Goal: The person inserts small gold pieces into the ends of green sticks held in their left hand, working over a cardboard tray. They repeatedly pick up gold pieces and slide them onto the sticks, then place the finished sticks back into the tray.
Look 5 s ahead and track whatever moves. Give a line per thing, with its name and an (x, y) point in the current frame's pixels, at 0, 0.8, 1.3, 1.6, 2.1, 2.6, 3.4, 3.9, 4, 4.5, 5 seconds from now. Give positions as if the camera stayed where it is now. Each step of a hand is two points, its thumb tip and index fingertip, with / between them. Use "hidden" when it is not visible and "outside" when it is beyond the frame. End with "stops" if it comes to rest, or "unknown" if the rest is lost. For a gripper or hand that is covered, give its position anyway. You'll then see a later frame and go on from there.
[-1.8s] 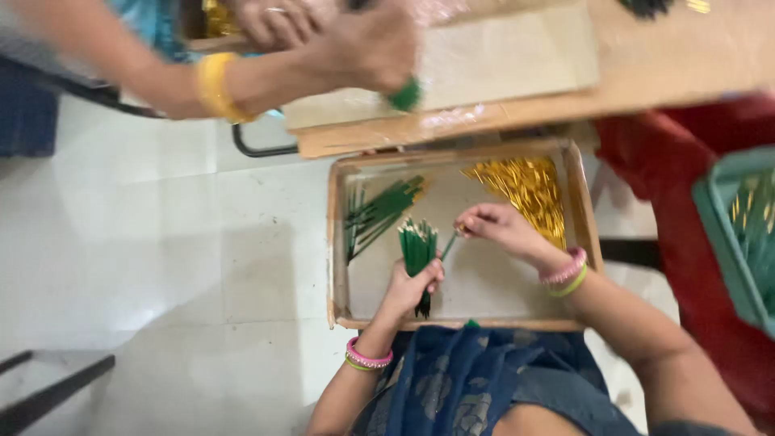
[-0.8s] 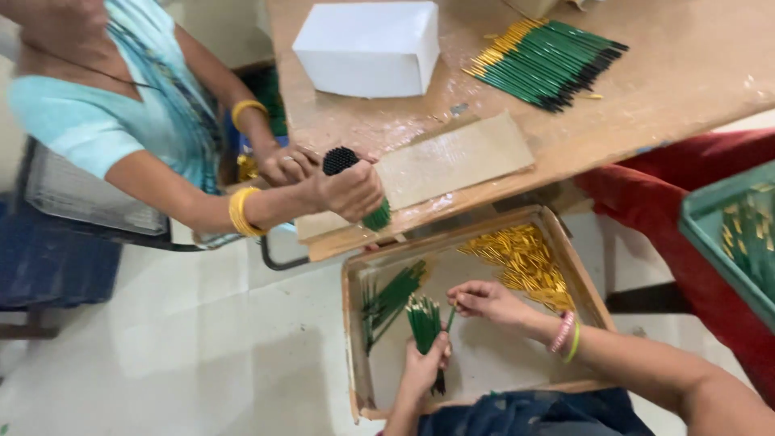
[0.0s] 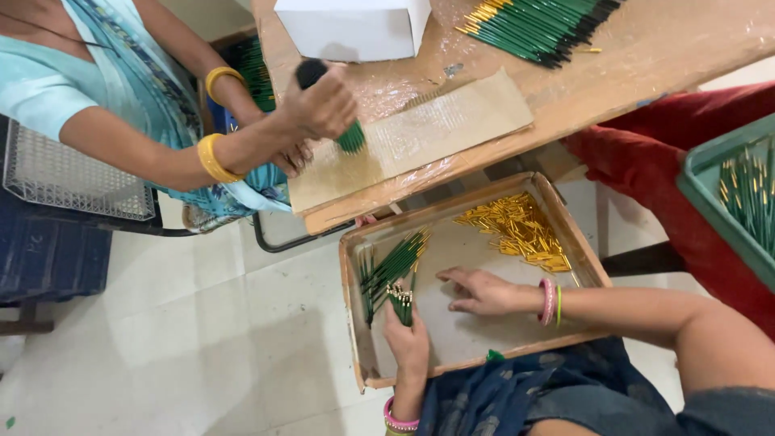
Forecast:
bundle of green sticks: (402, 308) (399, 305) (384, 319) (384, 314) (382, 307) (384, 315) (381, 320) (378, 315) (379, 315) (383, 316) (391, 323)
green stick: hidden hidden (421, 312) (423, 308) (417, 286) (414, 294) (387, 262) (387, 262) hidden hidden hidden
small gold tube: hidden hidden hidden hidden (436, 260) (421, 287) (393, 247) (393, 247) hidden hidden hidden
small gold tube: hidden hidden hidden hidden hidden hidden hidden hidden (438, 262) (430, 275) (426, 290)
left hand: (411, 301)/(398, 285) (416, 307)/(413, 297) (403, 320)/(398, 304) (403, 314)/(403, 307) (404, 302)/(404, 298) (408, 313)/(410, 310) (400, 321)/(403, 317) (401, 313)/(402, 309) (402, 313)/(403, 309) (408, 315)/(409, 311) (411, 321)/(413, 319)
right hand: (452, 308)/(437, 274) (432, 234)/(427, 229) (458, 264)/(454, 257) (449, 279)/(443, 276) (444, 255)/(434, 257) (424, 283)/(422, 287) (460, 238)/(456, 228) (444, 264)/(442, 259) (439, 265)/(430, 263) (430, 279)/(422, 281) (418, 303)/(421, 307)

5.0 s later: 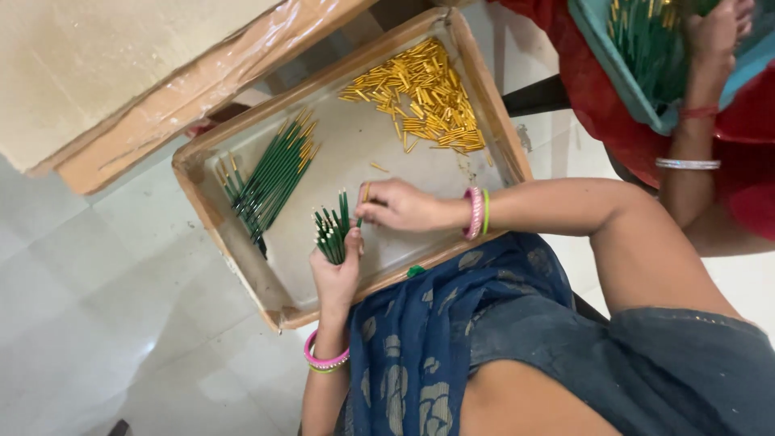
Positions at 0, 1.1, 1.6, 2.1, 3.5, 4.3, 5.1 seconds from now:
bundle of green sticks: (333, 239) (346, 232) (295, 233) (293, 233) (301, 236) (296, 230) (301, 225)
small gold tube: hidden hidden hidden hidden (351, 161) (328, 162) hidden
left hand: (356, 232)/(357, 228) (368, 246)/(368, 237) (324, 227)/(322, 221) (321, 227)/(322, 224) (326, 227)/(331, 224) (315, 220)/(318, 211) (333, 224)/(327, 209)
right hand: (359, 211)/(364, 213) (376, 177)/(373, 159) (362, 173)/(346, 175) (355, 178)/(345, 186) (355, 153)/(345, 154) (358, 188)/(338, 176) (378, 155)/(377, 143)

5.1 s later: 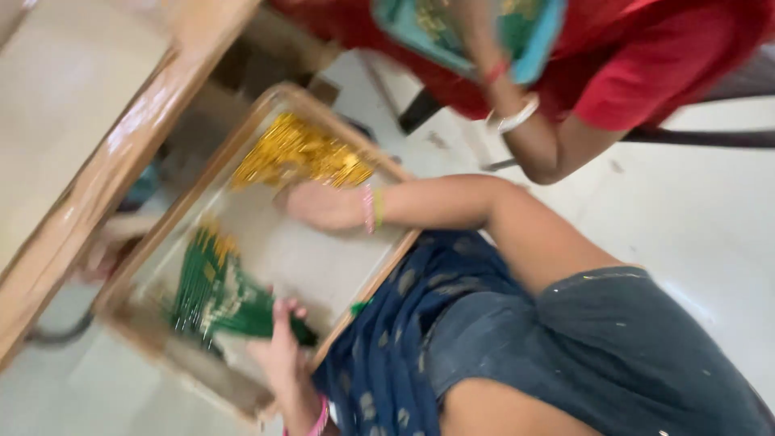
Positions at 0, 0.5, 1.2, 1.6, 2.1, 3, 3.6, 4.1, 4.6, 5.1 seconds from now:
bundle of green sticks: (252, 317) (245, 337) (251, 340) (242, 345) (249, 343) (256, 340) (219, 358) (252, 331) (257, 319) (248, 324)
green stick: hidden (270, 287) (259, 291) (231, 291) hidden hidden hidden hidden hidden hidden
green stick: hidden hidden hidden hidden (277, 279) (286, 280) (229, 264) stops
small gold tube: hidden (258, 251) (246, 264) (227, 261) hidden hidden hidden hidden hidden hidden
small gold tube: hidden hidden hidden hidden (267, 213) (279, 237) (225, 221) stops
left hand: (281, 302)/(271, 291) (264, 317)/(266, 307) (266, 315)/(271, 310) (261, 322)/(254, 308) (272, 321)/(271, 312) (277, 319)/(278, 310) (233, 322)/(227, 310) (283, 308)/(291, 309) (282, 309)/(274, 294) (273, 309)/(261, 294)
right hand: (292, 223)/(287, 213) (253, 241)/(247, 249) (280, 295)/(281, 289) (284, 200)/(269, 196) (258, 233)/(251, 236) (263, 243)/(258, 251) (268, 237)/(239, 230) (283, 194)/(276, 189) (287, 184)/(271, 180) (287, 176)/(282, 175)

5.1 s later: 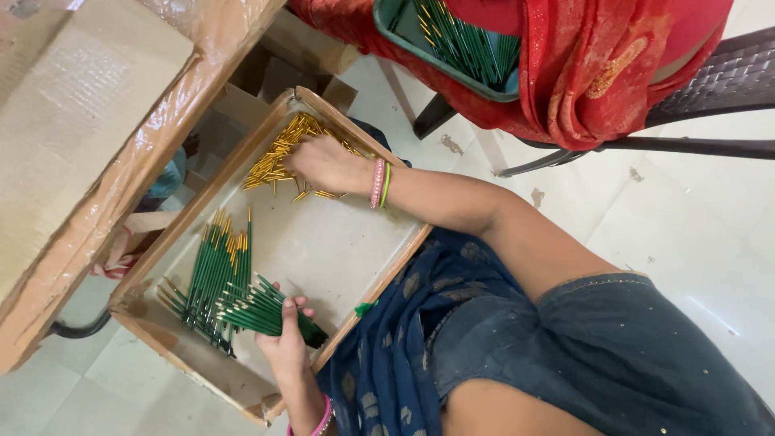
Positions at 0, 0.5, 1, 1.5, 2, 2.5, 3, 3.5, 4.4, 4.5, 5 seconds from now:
bundle of green sticks: (265, 314) (265, 316) (254, 316) (252, 321) (272, 310) (246, 336) (252, 329) (263, 322) (263, 306) (256, 293) (262, 287)
green stick: hidden (272, 282) (266, 283) (190, 348) (209, 326) (170, 323) (170, 323) (170, 323) hidden hidden hidden
small gold tube: hidden hidden hidden (186, 312) (201, 302) (149, 302) (149, 302) (149, 302) hidden hidden hidden
small gold tube: hidden hidden hidden hidden hidden (276, 257) (267, 272) (266, 268) hidden hidden hidden
left hand: (290, 301)/(278, 286) (287, 300)/(291, 299) (278, 299)/(282, 303) (269, 305)/(278, 299) (283, 296)/(280, 292) (258, 319)/(248, 306) (272, 308)/(272, 299) (274, 308)/(278, 302) (269, 289)/(278, 277) (268, 278)/(274, 274) (281, 286)/(279, 274)
right hand: (307, 171)/(302, 169) (294, 177)/(276, 173) (270, 202)/(260, 199) (269, 242)/(266, 249) (286, 269)/(287, 270) (280, 257)/(274, 262) (265, 259)/(262, 265) (265, 286)/(271, 287) (310, 181)/(311, 179) (310, 183)/(311, 179) (320, 203)/(313, 192)

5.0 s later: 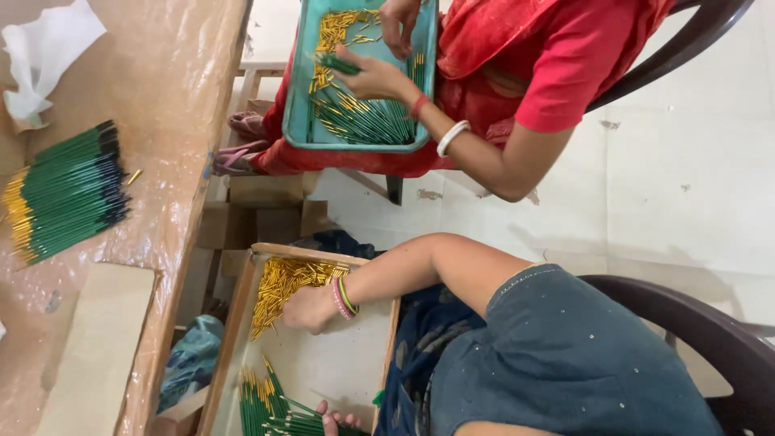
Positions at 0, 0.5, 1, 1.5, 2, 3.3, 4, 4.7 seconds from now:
bundle of green sticks: (309, 424) outside outside outside outside outside outside outside
small gold tube: hidden hidden (259, 396) (274, 400) hidden hidden hidden hidden
left hand: (325, 415)/(320, 404) outside outside/(300, 435) outside outside/(306, 435) outside/(302, 435) outside outside
right hand: (315, 327)/(306, 320) (274, 378)/(270, 379) (253, 386)/(254, 393) (285, 421)/(292, 417) (269, 341)/(264, 341) (273, 416)/(278, 416) (271, 354)/(261, 357) (255, 410)/(257, 417)

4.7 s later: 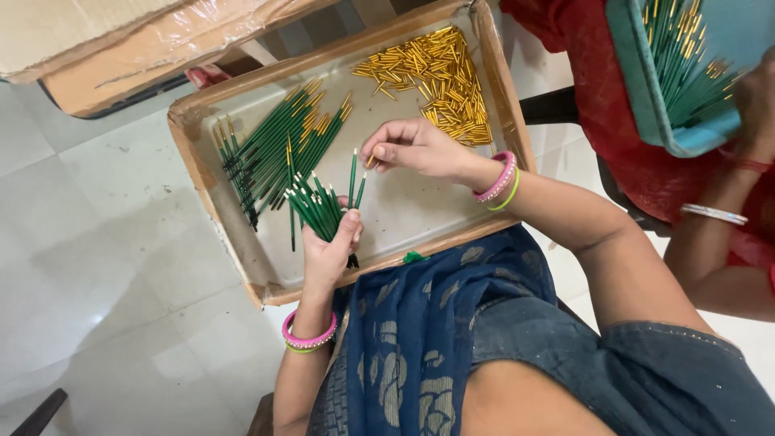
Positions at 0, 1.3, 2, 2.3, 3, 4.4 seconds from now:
bundle of green sticks: (322, 213) (301, 217) (320, 208) (330, 211) (315, 206) (323, 209)
green stick: (360, 194) (324, 185) hidden hidden hidden hidden
small gold tube: (369, 161) (318, 157) hidden hidden hidden hidden
left hand: (353, 213)/(349, 204) (321, 204)/(332, 201) (342, 206)/(346, 207) (353, 216)/(354, 202) (337, 209)/(335, 203) (339, 205)/(340, 197)
right hand: (377, 151)/(365, 156) (405, 117)/(385, 97) (407, 128)/(410, 114) (413, 97)/(410, 87) (408, 113)/(405, 95) (358, 191)/(361, 187)

